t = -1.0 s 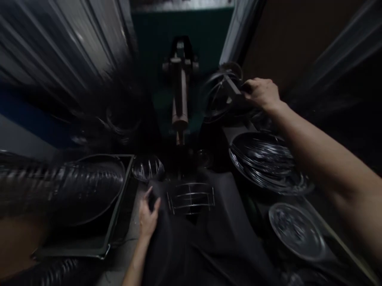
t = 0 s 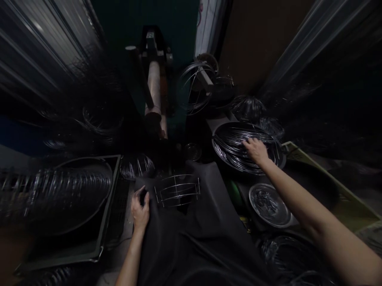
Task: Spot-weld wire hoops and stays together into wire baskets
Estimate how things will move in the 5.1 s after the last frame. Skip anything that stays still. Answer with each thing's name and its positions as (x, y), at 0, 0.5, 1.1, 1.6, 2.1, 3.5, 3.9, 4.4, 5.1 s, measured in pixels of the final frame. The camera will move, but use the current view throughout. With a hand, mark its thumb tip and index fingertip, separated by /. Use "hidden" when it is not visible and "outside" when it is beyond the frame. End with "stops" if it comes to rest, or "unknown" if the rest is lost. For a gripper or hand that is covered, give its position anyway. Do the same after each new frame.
round wire basket frame: (177, 191) (177, 191) (177, 191) (177, 191) (177, 191) (166, 160) (162, 158) (162, 155) (164, 152)
curved wire stay: hidden hidden hidden (230, 147) (180, 179) (165, 142) (165, 141) (168, 141) hidden
left hand: (147, 194)/(144, 188) (146, 195)/(143, 188) (148, 197)/(145, 190) (191, 207)/(196, 197) (174, 161)/(184, 159) (165, 170)/(159, 150) (163, 167)/(157, 146) (162, 163)/(156, 142) (157, 162)/(147, 133)
right hand: (247, 146)/(243, 145) (233, 138)/(233, 136) (226, 134)/(225, 134) (236, 152)/(236, 153) (189, 191)/(192, 190) (155, 134)/(164, 134) (152, 132)/(161, 129) (154, 129)/(163, 129) (187, 121)/(188, 121)

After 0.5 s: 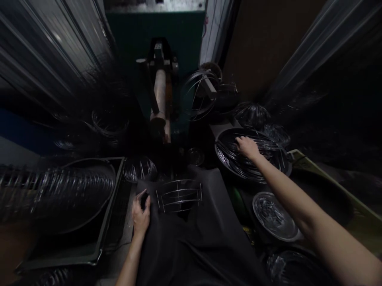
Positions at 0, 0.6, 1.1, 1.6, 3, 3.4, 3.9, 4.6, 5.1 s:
round wire basket frame: (180, 195) (180, 195) (180, 195) (180, 195) (169, 164) (166, 162) (166, 159) (168, 157) (168, 160)
curved wire stay: hidden hidden (234, 153) (183, 183) (170, 147) (170, 146) (172, 146) hidden hidden
left hand: (149, 199)/(146, 191) (150, 200)/(148, 194) (193, 213)/(198, 203) (178, 165)/(187, 164) (168, 175)/(163, 154) (166, 171)/(162, 150) (166, 167)/(161, 146) (161, 166)/(153, 137) (150, 190)/(143, 182)
right hand: (238, 145)/(238, 142) (230, 141)/(230, 141) (240, 159)/(240, 160) (192, 196)/(195, 196) (160, 139)/(169, 139) (158, 137)/(166, 134) (159, 134)/(168, 134) (192, 127)/(192, 127) (247, 163)/(247, 162)

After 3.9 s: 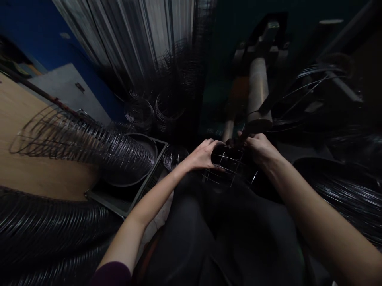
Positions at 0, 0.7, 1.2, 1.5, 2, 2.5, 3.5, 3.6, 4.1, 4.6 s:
round wire basket frame: (232, 165) (237, 164) (238, 169) (238, 169) (238, 169) (238, 169) (224, 166) stops
curved wire stay: hidden hidden hidden hidden outside (301, 186) (239, 149) (238, 148) (233, 146) (234, 147)
left hand: (225, 173)/(225, 147) (218, 168)/(219, 133) (191, 185)/(184, 173) (188, 189)/(185, 179) outside/(373, 261) (301, 187)/(300, 187) (216, 171)/(211, 148) (216, 171)/(211, 148) (215, 169)/(211, 146) (212, 168)/(210, 144)
right hand: (231, 132)/(240, 135) (279, 136)/(276, 136) (341, 215)/(344, 213) (342, 220)/(364, 223) outside (280, 221)/(273, 216) (238, 139)/(242, 137) (237, 139)/(243, 137) (232, 138)/(238, 135) (232, 140)/(237, 135)

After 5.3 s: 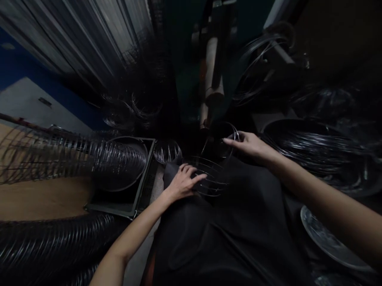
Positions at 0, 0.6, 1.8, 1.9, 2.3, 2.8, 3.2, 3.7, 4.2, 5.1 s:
round wire basket frame: (206, 176) (236, 210) (217, 198) (217, 193) (212, 155) (207, 143) (205, 141) (203, 142) (206, 142) (199, 141)
curved wire stay: (233, 130) (232, 152) (229, 154) (228, 151) (226, 117) (222, 113) (221, 113) hidden hidden hidden
left hand: (199, 194)/(205, 175) (239, 166)/(247, 164) (213, 208)/(214, 187) (214, 199)/(213, 175) (208, 158)/(206, 142) (205, 146)/(201, 131) (205, 142)/(199, 128) (204, 141)/(199, 127) (200, 143)/(196, 130) (193, 139)/(188, 128)
right hand: (222, 139)/(228, 141) (224, 140)/(216, 135) (217, 185)/(219, 181) (217, 173)/(220, 170) (212, 130)/(219, 130) (206, 120)/(214, 119) (206, 117)/(215, 116) (205, 117)/(214, 117) (213, 109)/(219, 113) (202, 111)/(212, 113)

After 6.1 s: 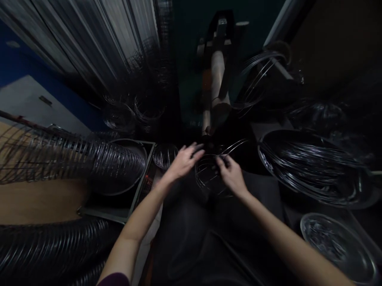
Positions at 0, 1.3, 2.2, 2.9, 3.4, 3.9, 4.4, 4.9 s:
round wire basket frame: (214, 173) (225, 236) (225, 223) (223, 217) (222, 218) (230, 217) (221, 215) (210, 205)
left hand: (203, 153)/(206, 148) (204, 149)/(209, 143) (202, 138)/(203, 136) (203, 136)/(200, 137) (201, 136)/(197, 140) (202, 137)/(198, 141) (197, 139)/(197, 142) (179, 188)/(186, 194)
right hand: (215, 157)/(214, 159) (227, 149)/(216, 143) (225, 140)/(218, 136) (218, 137)/(218, 139) (223, 138)/(222, 143) (226, 139)/(225, 143) (232, 150)/(232, 156) (256, 165)/(246, 158)

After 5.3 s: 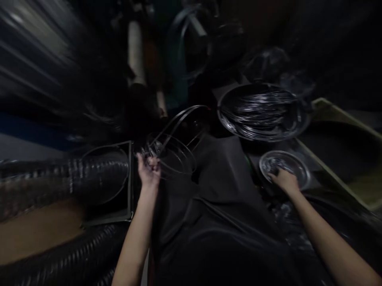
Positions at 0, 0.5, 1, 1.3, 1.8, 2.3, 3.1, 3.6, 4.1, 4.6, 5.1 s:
round wire basket frame: (170, 157) (150, 150) (143, 148) (140, 147) (137, 147) (138, 148) (142, 148) (140, 147) (145, 157) (160, 165) (157, 157)
small metal piece: hidden hidden (174, 128) (168, 128) (160, 124) (160, 121) hidden hidden hidden hidden hidden
left hand: (137, 152)/(146, 160) (135, 147)/(143, 151) (128, 149)/(137, 153) (125, 149)/(134, 153) (123, 148)/(133, 152) (123, 146)/(132, 151) (121, 143)/(130, 148) (119, 140)/(127, 146) (139, 161)/(148, 164) (134, 158)/(145, 160) (137, 158)/(147, 165)
right hand: (266, 172)/(274, 174) (268, 159)/(278, 164) (169, 127)/(176, 128) (163, 126)/(170, 127) (158, 126)/(166, 126) (158, 122)/(165, 123) (173, 124)/(177, 126) (173, 132)/(177, 131) (142, 140)/(145, 138) (183, 171)/(180, 169) unknown

